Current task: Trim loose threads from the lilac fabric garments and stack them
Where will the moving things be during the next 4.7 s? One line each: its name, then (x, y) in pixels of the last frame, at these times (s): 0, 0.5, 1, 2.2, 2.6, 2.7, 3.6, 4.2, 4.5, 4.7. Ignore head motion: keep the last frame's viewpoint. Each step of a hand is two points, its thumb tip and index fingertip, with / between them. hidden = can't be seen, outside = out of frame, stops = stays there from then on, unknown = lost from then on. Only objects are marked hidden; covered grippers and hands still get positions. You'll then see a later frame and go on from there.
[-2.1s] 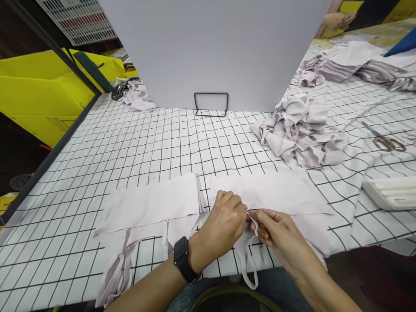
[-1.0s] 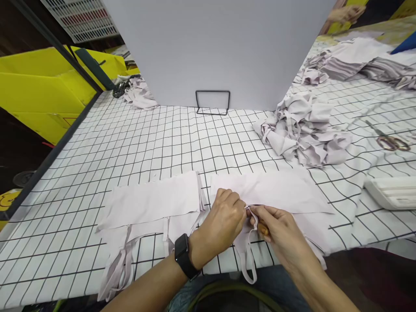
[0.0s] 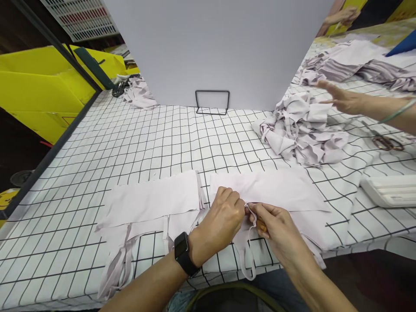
lilac strappy garment: (269, 198) (269, 198) (268, 198) (268, 197) (269, 198) (268, 198) (259, 204) (267, 198) (324, 202) (367, 192)
left hand: (240, 207)/(239, 216) (239, 207)/(238, 216) (239, 206)/(238, 216) (240, 205)/(240, 211) (237, 205)/(239, 214) (238, 206)/(238, 215) (222, 206)/(228, 205) (210, 178)/(211, 179) (205, 162)/(198, 157) (184, 136)/(172, 126)
right hand: (247, 202)/(254, 219) (244, 206)/(251, 222) (243, 202)/(252, 222) (247, 200)/(250, 217) (241, 203)/(251, 220) (240, 203)/(254, 222) (285, 194)/(289, 210) (324, 168)/(318, 172) outside/(414, 142) outside

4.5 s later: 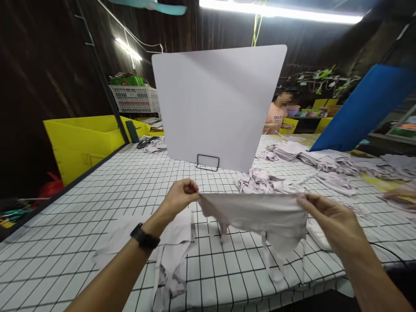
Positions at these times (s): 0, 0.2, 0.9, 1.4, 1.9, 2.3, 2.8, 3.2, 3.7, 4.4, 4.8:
lilac strappy garment: (255, 217) (249, 199) (109, 301) (149, 248) (156, 243) (143, 239) stops
lilac strappy garment: hidden hidden hidden hidden hidden (261, 195) (253, 213) (260, 219) (252, 214) (252, 232) (247, 230)
left hand: (201, 196)/(197, 193) (195, 179)/(191, 175) (41, 252)/(42, 243) (114, 220)/(117, 218) (130, 216)/(134, 214) (202, 217)/(207, 217) (249, 204)/(253, 207) (252, 208)/(253, 212) (230, 187)/(228, 187) (238, 252)/(241, 247) (241, 221)/(237, 224)
right hand: (295, 198)/(296, 195) (295, 180)/(298, 180) (179, 235)/(184, 236) (183, 213)/(185, 219) (203, 207)/(200, 208) (260, 200)/(252, 198) (259, 190)/(269, 205) (254, 186)/(261, 197) (260, 189)/(269, 201) (263, 215)/(264, 213) (259, 238)/(255, 229)

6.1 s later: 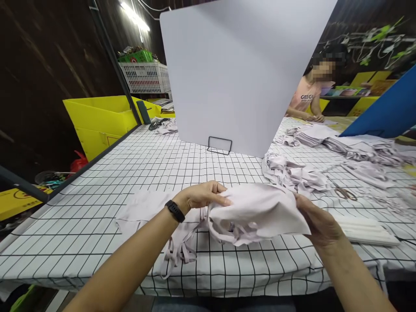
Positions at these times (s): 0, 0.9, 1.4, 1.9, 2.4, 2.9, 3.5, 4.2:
lilac strappy garment: (257, 212) (237, 201) (228, 224) (255, 216) (264, 212) (273, 211) (266, 229) (267, 228)
left hand: (232, 204)/(230, 204) (246, 174)/(243, 174) (252, 203)/(253, 205) (247, 198)/(236, 203) (249, 202)/(241, 201) (242, 190)/(241, 192) outside (249, 219)/(247, 230)
right hand: (291, 196)/(277, 194) (242, 213)/(240, 206) (262, 199)/(248, 202) (279, 189)/(268, 185) (288, 193)/(283, 181) (299, 189)/(291, 182) (293, 229)/(299, 230) (275, 203)/(276, 208)

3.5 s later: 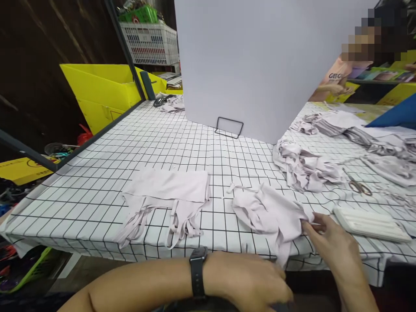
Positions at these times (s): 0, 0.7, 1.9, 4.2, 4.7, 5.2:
lilac strappy garment: (272, 215) (273, 215) (316, 199) outside (342, 247) (291, 256)
left hand: outside/(286, 306) (255, 204)/(252, 214) (307, 179)/(285, 203) (322, 77)/(330, 103) unknown
right hand: (300, 218)/(305, 219) (285, 192)/(285, 196) (355, 174)/(339, 181) unknown

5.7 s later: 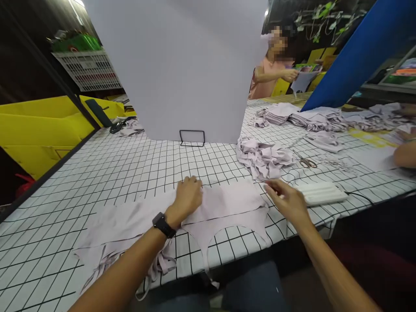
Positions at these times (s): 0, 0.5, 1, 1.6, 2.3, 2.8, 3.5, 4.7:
lilac strappy garment: (226, 208) (216, 206) (217, 205) (215, 206) (224, 210) (223, 208) (219, 200) (217, 203)
left hand: (200, 191)/(203, 190) (261, 210)/(262, 206) (269, 224)/(265, 203) (267, 221)/(265, 201) (300, 284)/(300, 278) (273, 253)/(274, 259) (251, 223)/(251, 222) (243, 210)/(242, 217)
right hand: (264, 186)/(264, 186) (267, 242)/(263, 251) (285, 286)/(280, 300) outside (291, 272)/(286, 277) (275, 265)/(277, 284) (264, 226)/(266, 237) (246, 203)/(253, 215)

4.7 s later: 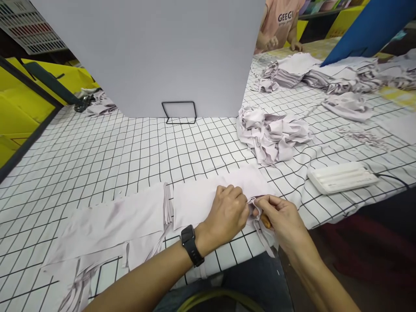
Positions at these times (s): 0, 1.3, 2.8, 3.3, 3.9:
lilac strappy garment: (213, 198) (214, 201) (217, 219) (220, 213) (224, 203)
small orange-handled thread tool: (265, 220) hidden outside outside (225, 252)
left hand: (245, 204)/(244, 211) (247, 205)/(246, 210) (213, 260)/(213, 233) (203, 241)/(209, 233) (208, 216)/(207, 222)
right hand: (250, 198)/(258, 212) (252, 202)/(257, 213) outside (235, 285)/(230, 267) (213, 230)/(221, 245)

